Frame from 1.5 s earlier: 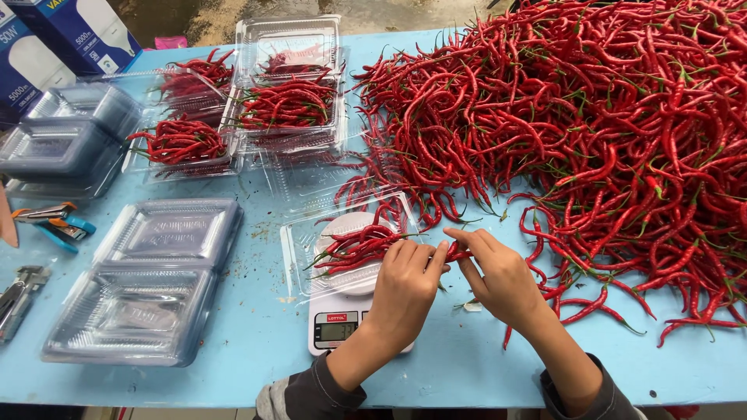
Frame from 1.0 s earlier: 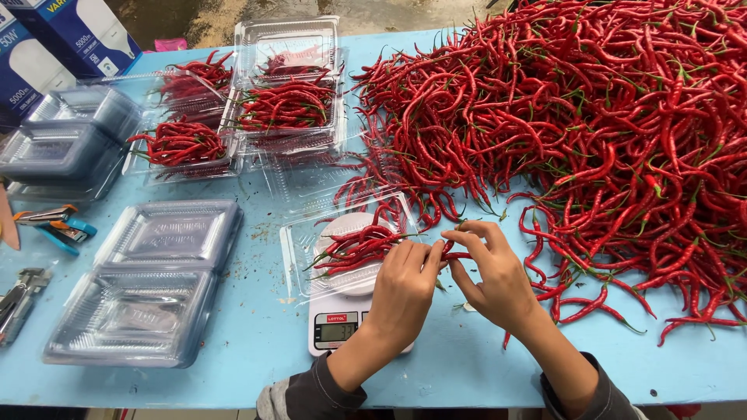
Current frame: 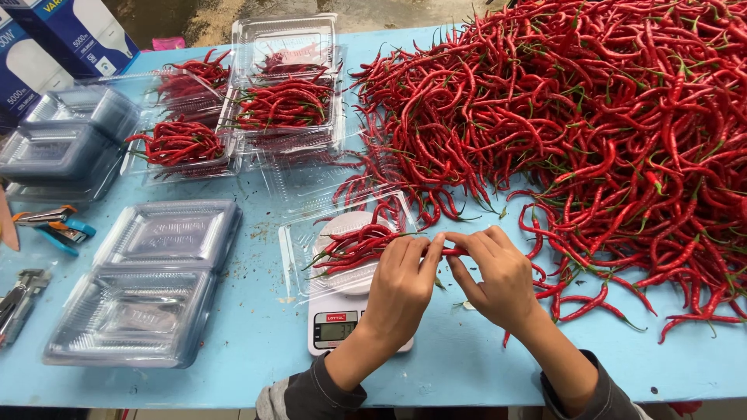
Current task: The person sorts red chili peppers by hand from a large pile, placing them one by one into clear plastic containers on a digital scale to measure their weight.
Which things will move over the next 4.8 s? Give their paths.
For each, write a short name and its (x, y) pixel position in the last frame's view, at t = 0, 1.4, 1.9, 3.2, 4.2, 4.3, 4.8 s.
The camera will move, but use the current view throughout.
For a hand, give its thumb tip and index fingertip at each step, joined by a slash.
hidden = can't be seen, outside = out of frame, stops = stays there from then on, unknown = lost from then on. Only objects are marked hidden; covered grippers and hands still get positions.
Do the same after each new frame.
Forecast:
small bunch of red chilies: (449, 250) (348, 228) (344, 230) hidden hidden hidden hidden
curved red chili pepper: hidden hidden (486, 296) (497, 280) (483, 283) stops
left hand: (425, 248)/(438, 233) (325, 236)/(334, 220) (454, 270)/(465, 263) (468, 287)/(480, 288) (468, 279)/(475, 275) stops
right hand: (452, 253)/(447, 236) (461, 242)/(450, 228) (477, 258)/(477, 254) (510, 290)/(512, 287) (483, 300)/(484, 296) (482, 313)/(477, 301) (481, 295)/(488, 291)

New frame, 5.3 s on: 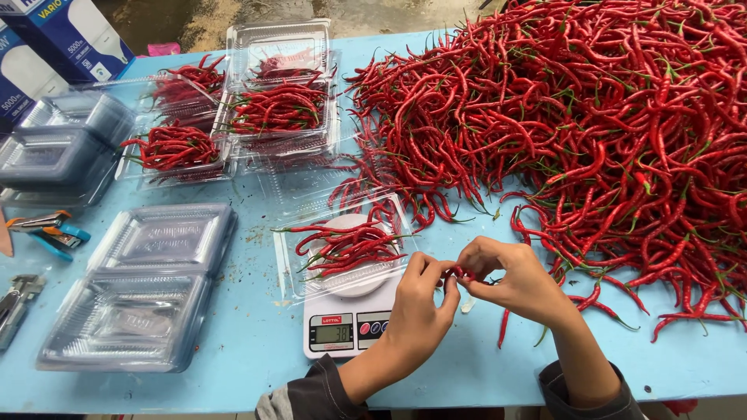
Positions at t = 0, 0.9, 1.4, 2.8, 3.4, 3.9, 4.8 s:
curved red chili pepper: (456, 272) (440, 263) (446, 263) (345, 229) hidden hidden hidden
left hand: (453, 279)/(458, 267) (437, 261)/(437, 253) (437, 268)/(440, 249) (329, 234)/(340, 217) (470, 285)/(484, 277) (500, 288)/(515, 266) (509, 287)/(526, 264)
right hand: (459, 282)/(462, 271) (448, 276)/(440, 255) (447, 272)/(443, 255) (468, 246)/(461, 238) (559, 224)/(551, 220) (546, 248)/(544, 231) (541, 255)/(525, 235)

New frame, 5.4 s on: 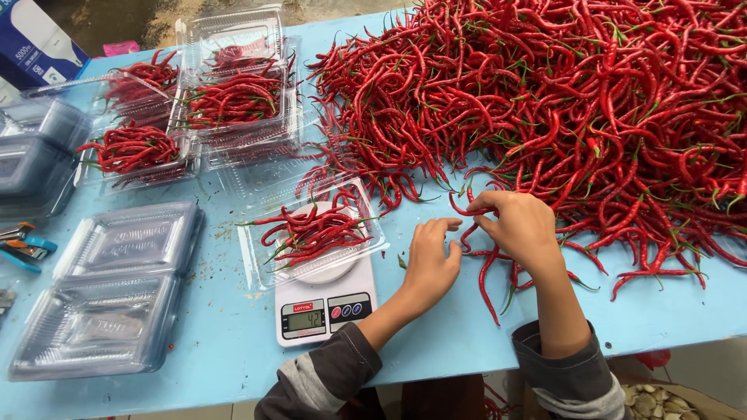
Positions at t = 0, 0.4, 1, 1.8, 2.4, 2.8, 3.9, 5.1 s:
small bunch of red chilies: (472, 213) (448, 219) (438, 216) (442, 222) (449, 217) (451, 220) (439, 246) (321, 215)
left hand: (451, 244)/(462, 224) (446, 229)/(448, 214) (447, 229)/(449, 212) (442, 218)/(453, 213) (460, 230)/(457, 214) (460, 239)/(459, 222) (411, 254)/(429, 232) (316, 219)/(326, 208)
right hand: (481, 222)/(474, 212) (456, 226)/(449, 214) (451, 213)/(447, 204) (449, 235)/(444, 229) (460, 223)/(455, 217) (455, 219)/(454, 207) (461, 246)/(450, 237) (425, 235)/(413, 214)

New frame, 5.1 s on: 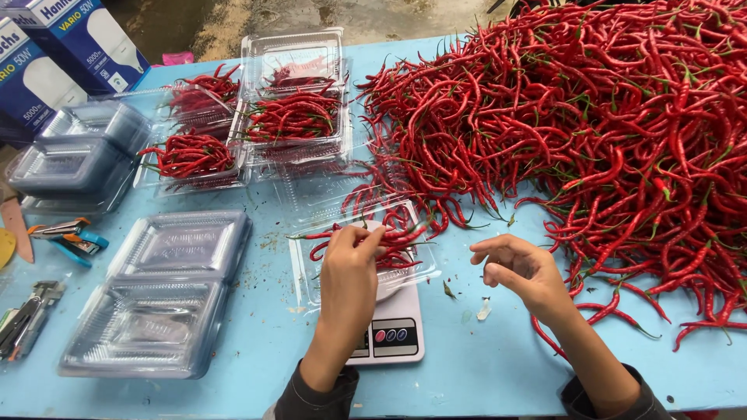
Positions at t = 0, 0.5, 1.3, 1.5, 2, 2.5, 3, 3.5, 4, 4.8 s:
small bunch of red chilies: (383, 241) (366, 241) (368, 251) hidden hidden hidden hidden hidden hidden hidden
long red chili peppers: (540, 331) (540, 331) (540, 331) (540, 331) (540, 331) (547, 327) (534, 298) (517, 295) (512, 294) (505, 286)
left hand: (375, 245)/(385, 234) (354, 246)/(355, 240) (463, 271)/(464, 270) (491, 297)/(499, 295) (525, 323)/(553, 321) (526, 316)/(530, 329) (513, 311)/(522, 320) (518, 309)/(521, 312) (504, 293)/(506, 300) (492, 290)/(502, 289)
right hand: (487, 270)/(474, 247) (495, 265)/(477, 250) (511, 255)/(505, 245) (539, 252)/(531, 242) (570, 269)/(542, 257) (561, 272)/(542, 266) (527, 274)/(524, 269) (512, 290)/(507, 283) (505, 289)/(495, 285) (515, 294)/(506, 281)

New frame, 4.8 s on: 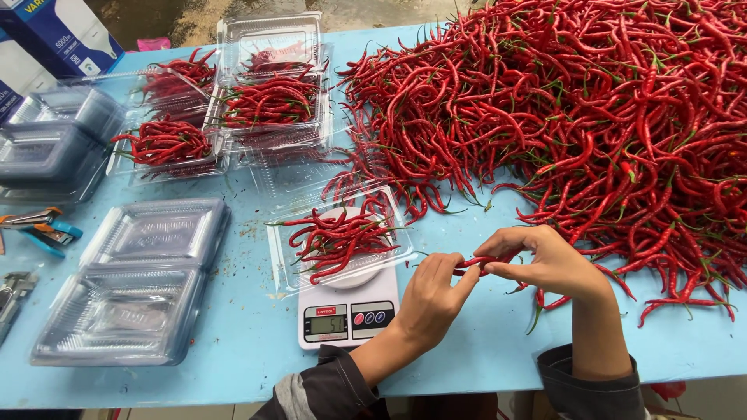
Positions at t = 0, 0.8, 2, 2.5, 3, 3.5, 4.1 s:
long red chili peppers: (475, 262) (492, 270) (470, 252) (377, 213) (354, 226) (355, 228) (351, 233)
left hand: (463, 267)/(472, 265) (468, 280)/(481, 269) (448, 253)/(461, 247) (371, 220)/(376, 211) (353, 236)/(348, 233) (356, 240)/(354, 231) (463, 271)/(466, 267)
right hand: (484, 270)/(477, 258) (495, 243)/(482, 249) (478, 255)/(469, 242) (471, 247)/(461, 224) (462, 253)/(448, 231) (459, 252)/(448, 234) (482, 244)/(473, 234)

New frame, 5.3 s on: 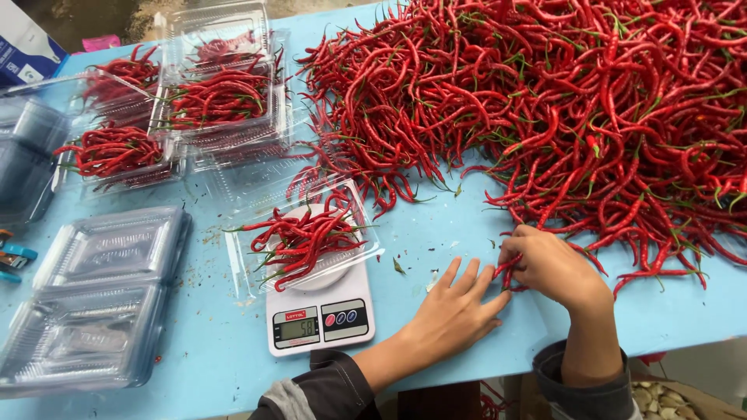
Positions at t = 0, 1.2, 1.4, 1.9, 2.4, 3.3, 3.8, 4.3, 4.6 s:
small bunch of green-stemmed red chilies: (509, 268) (507, 275) (503, 277) (485, 271) (463, 250) (463, 259) (454, 262) (441, 254) (437, 248)
left hand: (495, 323)/(506, 293) (473, 306)/(483, 294) (462, 294)/(473, 284) (442, 285)/(448, 270) (429, 286)/(424, 276) (456, 285)/(450, 278) (446, 267)/(442, 256) (439, 258)/(438, 239) (431, 256)/(428, 234)
right hand: (523, 273)/(509, 267) (510, 277)/(503, 275) (514, 276)/(504, 277) (502, 273)/(489, 272) (458, 257)/(456, 255) (458, 256)/(458, 256) (449, 263)/(453, 262) (434, 256)/(432, 245) (439, 250)/(439, 234)

